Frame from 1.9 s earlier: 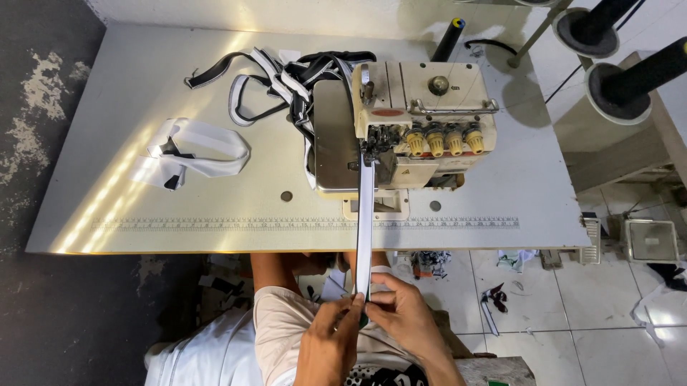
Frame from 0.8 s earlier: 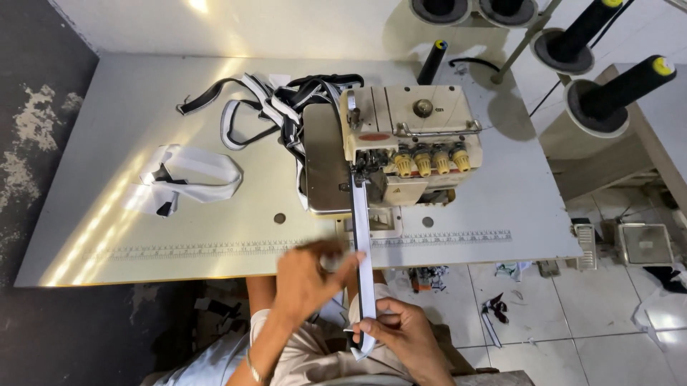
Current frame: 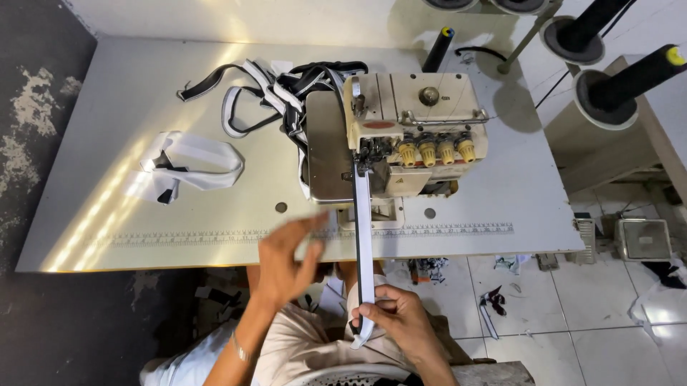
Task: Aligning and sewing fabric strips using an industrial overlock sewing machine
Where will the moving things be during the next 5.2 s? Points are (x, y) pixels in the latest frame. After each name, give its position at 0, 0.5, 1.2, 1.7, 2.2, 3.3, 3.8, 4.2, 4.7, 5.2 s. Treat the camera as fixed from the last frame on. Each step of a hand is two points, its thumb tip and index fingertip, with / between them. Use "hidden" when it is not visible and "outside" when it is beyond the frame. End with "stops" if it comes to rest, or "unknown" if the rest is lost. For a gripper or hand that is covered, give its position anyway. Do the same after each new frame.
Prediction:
white and dark green layered fabric strip: (364, 252) (364, 246) (363, 222) (360, 226) (356, 227) (360, 241) stops
left hand: (321, 248)/(332, 226) (361, 221)/(362, 191) (360, 229)/(363, 205) (365, 246)/(353, 241) (345, 257)/(336, 252) (358, 300)/(341, 290) (355, 304)/(354, 291) (360, 311)/(353, 294) (356, 321)/(350, 301) (345, 323)/(352, 302)
right hand: (357, 309)/(356, 304) (356, 304)/(356, 303) (351, 241)/(353, 235) (351, 278)/(364, 254) (351, 293)/(353, 282) (356, 293)/(358, 280) (356, 298)/(358, 282) (357, 304)/(359, 294) (357, 315)/(358, 292) (359, 319)/(356, 293)

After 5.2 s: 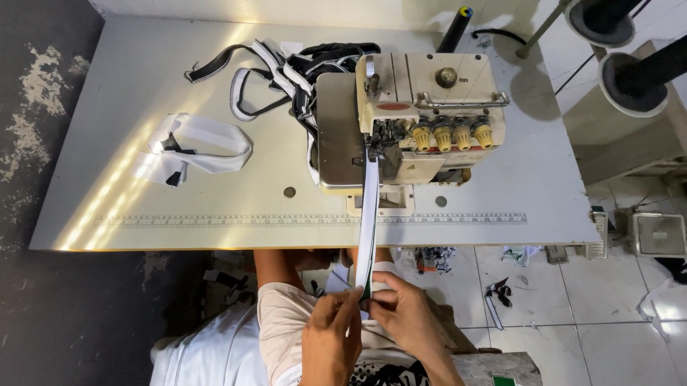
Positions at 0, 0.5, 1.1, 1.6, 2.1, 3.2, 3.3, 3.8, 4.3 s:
white and dark green layered fabric strip: (368, 231) (368, 230) (368, 230) (375, 242) (374, 233) (374, 211) (374, 208) (371, 195) (373, 196)
left hand: (354, 308)/(361, 287) (357, 314)/(367, 288) (361, 332)/(369, 320) (364, 181)/(371, 205) (388, 253)/(370, 279) (390, 191)/(360, 216) (392, 196)/(375, 209) (338, 186)/(348, 201) (372, 210)/(370, 184)
right hand: (368, 305)/(364, 278) (369, 308)/(365, 279) (359, 288)/(365, 281) (368, 302)/(374, 296) (366, 299)/(367, 292) (365, 250)/(367, 245) (363, 237)/(367, 228) (361, 219)/(367, 211) (364, 227)/(367, 220)

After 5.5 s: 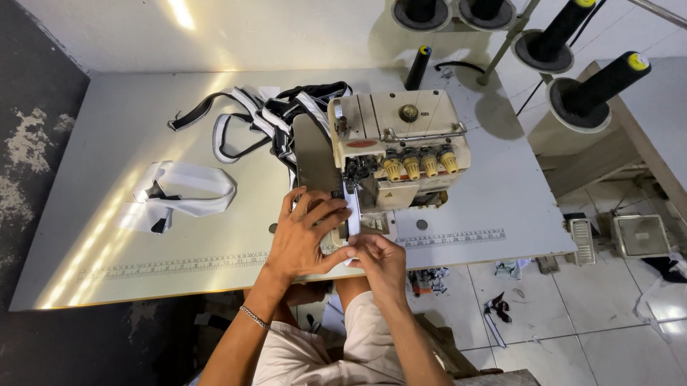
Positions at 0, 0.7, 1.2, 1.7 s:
white and dark green layered fabric strip: (353, 214) (354, 210) (350, 199) (348, 192)
right hand: (349, 249)/(350, 240) (349, 242)/(355, 231) (354, 227)/(361, 223) (360, 240)/(364, 234)

